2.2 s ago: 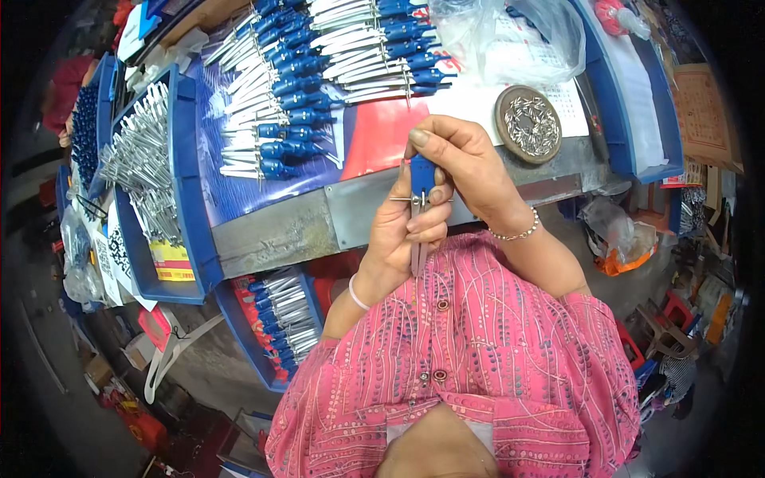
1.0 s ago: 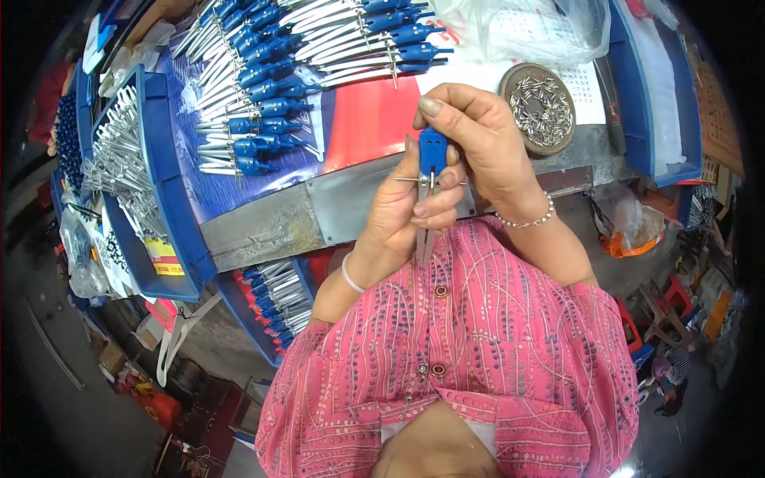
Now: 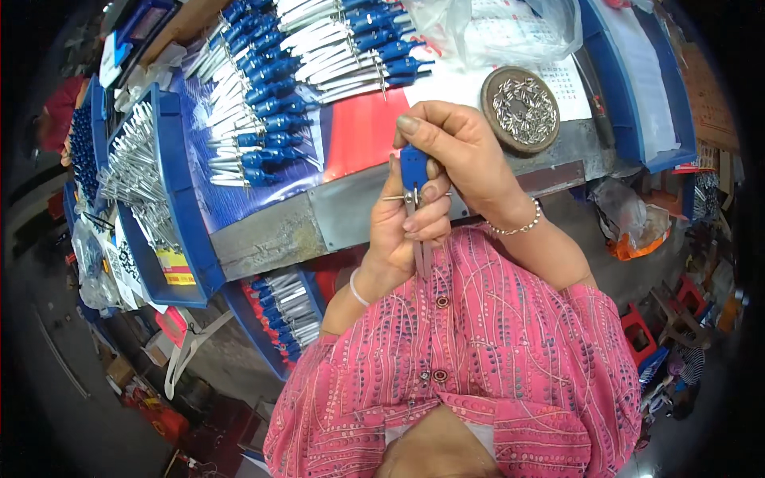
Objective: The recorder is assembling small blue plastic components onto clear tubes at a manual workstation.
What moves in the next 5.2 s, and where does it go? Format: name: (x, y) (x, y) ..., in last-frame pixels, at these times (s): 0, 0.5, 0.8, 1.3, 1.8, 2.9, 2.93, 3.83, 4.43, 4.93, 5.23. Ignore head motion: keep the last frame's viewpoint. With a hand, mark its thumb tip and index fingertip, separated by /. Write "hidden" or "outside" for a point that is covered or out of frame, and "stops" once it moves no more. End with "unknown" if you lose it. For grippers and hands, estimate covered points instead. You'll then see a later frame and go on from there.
metal drawing compass with blue plastic head: (415, 191) (416, 186) (411, 178) (411, 188) (416, 197) (421, 185) (421, 185) (422, 183) (427, 186) (430, 187) (434, 190)
left hand: (384, 156)/(427, 168) (393, 152)/(434, 166) (383, 147)/(427, 156) (380, 157)/(428, 166) (387, 162)/(437, 174) (395, 149)/(433, 168) (396, 149)/(434, 168) (397, 148)/(433, 168) (400, 155)/(440, 167) (413, 163)/(442, 165) (416, 165)/(445, 169)
right hand: (406, 123)/(400, 139) (408, 124)/(404, 142) (402, 115)/(396, 133) (403, 126)/(396, 144) (411, 130)/(401, 148) (551, 106)/(550, 98) (544, 107)/(543, 99) (518, 101)/(521, 94) (454, 159)/(456, 160) (454, 165)/(459, 162) (457, 169)/(458, 159)

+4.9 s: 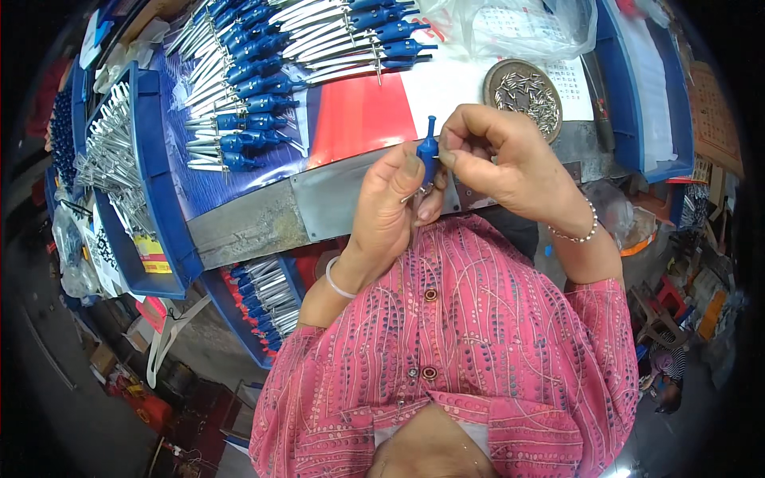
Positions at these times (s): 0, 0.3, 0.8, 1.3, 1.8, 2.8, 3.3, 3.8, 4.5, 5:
metal drawing compass with blue plastic head: (424, 182) (429, 185) (427, 197) (481, 138) (452, 160) (438, 192) (439, 191) (435, 189) (416, 176) (425, 188)
small metal rivet pin: (436, 157) (440, 160) hidden hidden hidden (451, 143) (451, 139) (441, 136) (477, 122) (440, 168)
left hand: (408, 156)/(439, 158) (412, 157)/(441, 162) (399, 162)/(439, 179) (474, 108)/(494, 115) (427, 111)/(480, 139) (418, 155)/(461, 178) (420, 151)/(461, 177) (409, 150)/(455, 171) (385, 137)/(433, 156) (401, 153)/(441, 169)
right hand: (453, 160)/(458, 157) (456, 165)/(458, 154) (443, 180)/(427, 140) (515, 102)/(481, 97) (530, 113)/(505, 93) (454, 123)/(443, 134) (451, 121)/(443, 131) (441, 118)/(431, 128) (486, 128)/(483, 113) (456, 173)/(457, 160)

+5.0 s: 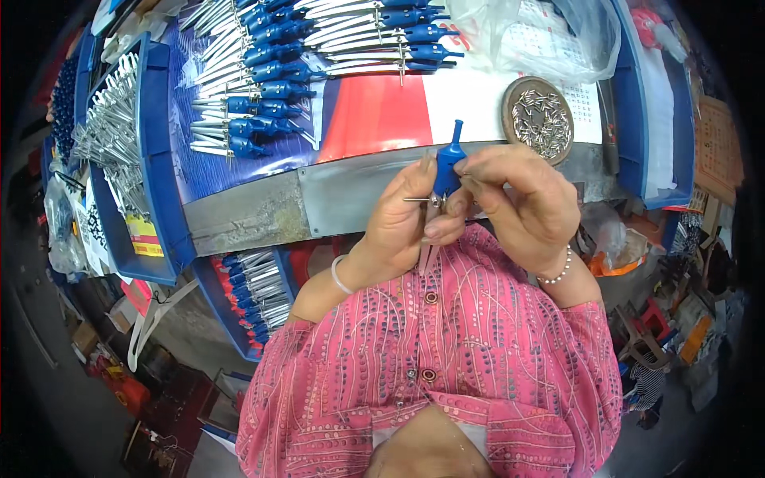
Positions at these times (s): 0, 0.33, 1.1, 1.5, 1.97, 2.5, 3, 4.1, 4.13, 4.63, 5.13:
metal drawing compass with blue plastic head: (440, 195) (444, 195) (452, 197) (452, 206) (450, 200) (441, 198) (450, 211) (443, 196) (443, 196) (454, 204) (447, 199)
small metal rivet pin: (461, 177) (467, 183) hidden hidden hidden hidden (456, 183) (448, 168) (449, 168) (460, 178) (452, 168)
small metal rivet pin: hidden hidden hidden hidden hidden hidden hidden hidden hidden (474, 157) (456, 144)
left hand: (420, 157)/(458, 177) (426, 155)/(461, 178) (440, 166)/(471, 176) (436, 165)/(477, 190) (434, 160)/(469, 188) (422, 164)/(456, 182) (431, 165)/(477, 193) (424, 155)/(469, 176) (424, 155)/(470, 176) (431, 165)/(480, 184) (425, 159)/(472, 176)
right hand: (475, 184)/(479, 171) (476, 191)/(484, 178) (463, 184)/(477, 168) (471, 158)/(458, 154) (466, 136)/(457, 154) (447, 175)/(442, 155) (549, 130)/(552, 114) (564, 116)/(561, 109) (565, 117)/(562, 110) (488, 138)/(495, 140) (465, 134)/(470, 131)

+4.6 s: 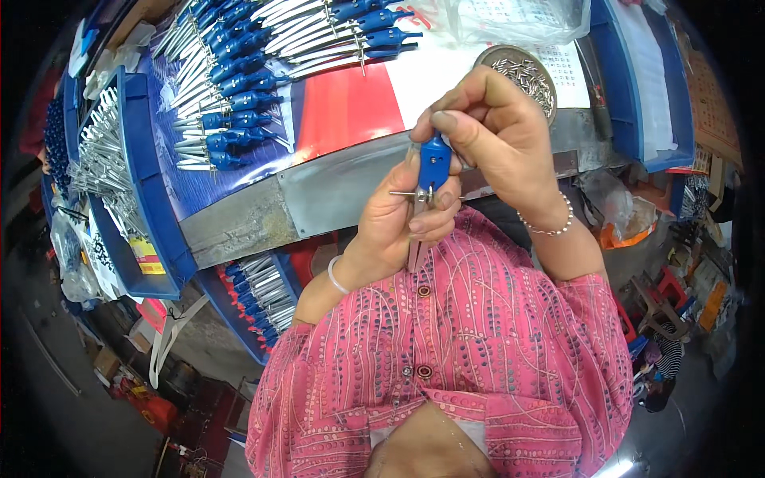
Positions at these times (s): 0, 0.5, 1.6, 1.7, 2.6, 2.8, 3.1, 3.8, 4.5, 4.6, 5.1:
metal drawing compass with blue plastic head: (428, 189) (420, 184) (438, 207) (439, 207) (440, 203) (435, 194) (433, 193) (434, 206) (428, 203) (425, 204) (419, 207)
small metal rivet pin: (432, 160) (421, 152) hidden hidden hidden hidden (443, 166) (441, 171) (439, 175) (438, 175) (430, 175)
small metal rivet pin: (438, 136) (419, 126) (449, 194) (450, 196) (450, 177) (450, 173) (450, 167) (448, 172) (446, 177) (444, 177) (437, 177)
left hand: (399, 151)/(453, 164) (393, 146)/(443, 157) (416, 176)/(456, 182) (418, 179)/(459, 183) (424, 166)/(461, 175) (421, 159)/(457, 167) (413, 142)/(461, 167) (432, 182)/(449, 188) (405, 158)/(447, 181) (404, 163)/(442, 181) (399, 163)/(447, 181)
right hand: (449, 114)/(458, 115) (426, 114)/(431, 110) (450, 214)/(476, 178) (451, 218)/(475, 179) (455, 197)/(439, 155) (448, 174)/(433, 149) (454, 126)/(439, 143) (439, 163)/(437, 169) (445, 151)/(434, 155) (435, 165)/(427, 153) (438, 134)/(426, 147)

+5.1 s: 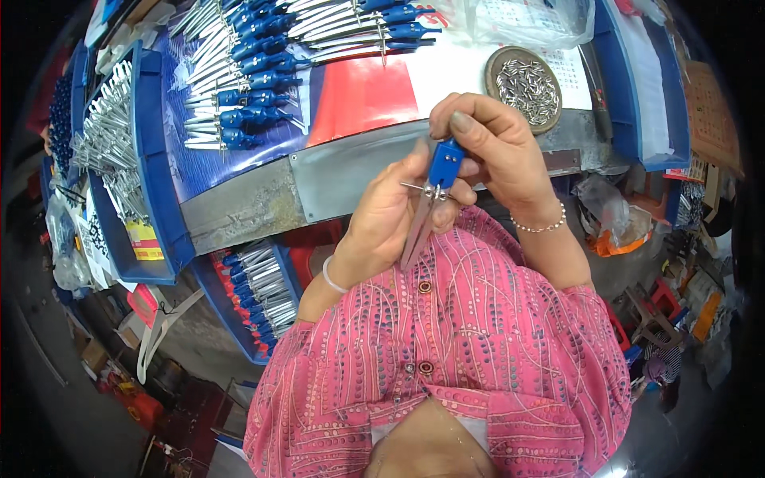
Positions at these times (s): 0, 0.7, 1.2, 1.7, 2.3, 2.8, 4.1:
metal drawing compass with blue plastic head: (435, 188) (452, 203) (446, 183) (467, 153) (572, 140) (668, 114) (647, 93)
left hand: (417, 145)/(462, 166) (442, 180)/(458, 167) (432, 143)/(460, 158) (458, 116)/(481, 119) (578, 108)/(577, 98) (581, 115)/(574, 100) (400, 173)/(418, 152)
right hand: (458, 116)/(444, 130) (457, 155)/(449, 163) (454, 122)/(443, 136) (495, 136)/(484, 103) (572, 150)/(562, 129) (671, 123)/(668, 108) (652, 117)/(647, 107)

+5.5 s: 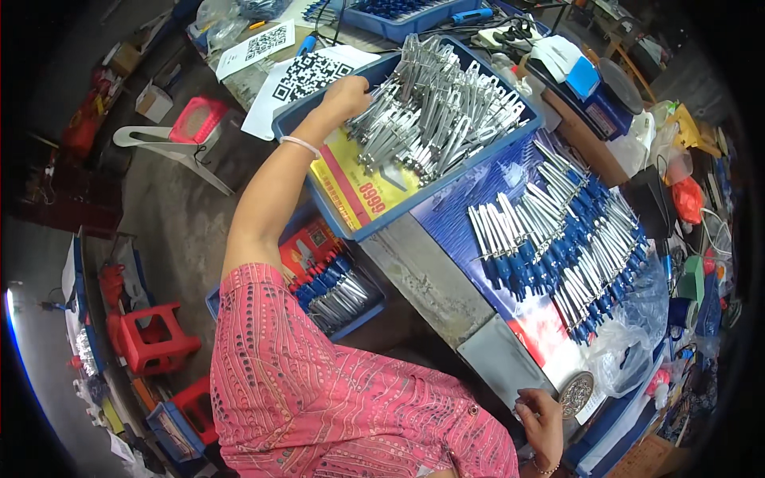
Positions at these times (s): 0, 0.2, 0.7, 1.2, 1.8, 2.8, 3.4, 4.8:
bare metal compass legs: hidden hidden (384, 82) (466, 286) (521, 404) (545, 399) (532, 386) (526, 381)
clear plastic bag: (619, 356) (619, 356) (619, 356) (619, 356) (619, 356) (619, 356) (620, 353) (603, 337)
left hand: (368, 96)/(361, 94) (375, 99)/(371, 98) (366, 90)/(363, 89) (453, 301)/(464, 290) (523, 385)/(525, 390) (552, 375)/(544, 402) (547, 363)/(541, 387) (540, 361)/(534, 384)
right hand: (520, 409)/(524, 396) (516, 408)/(521, 395) (507, 411)/(513, 397) (527, 372)/(526, 358) (543, 392)/(537, 392) (564, 392)/(562, 399) (638, 364)/(645, 361) (612, 355)/(623, 350)

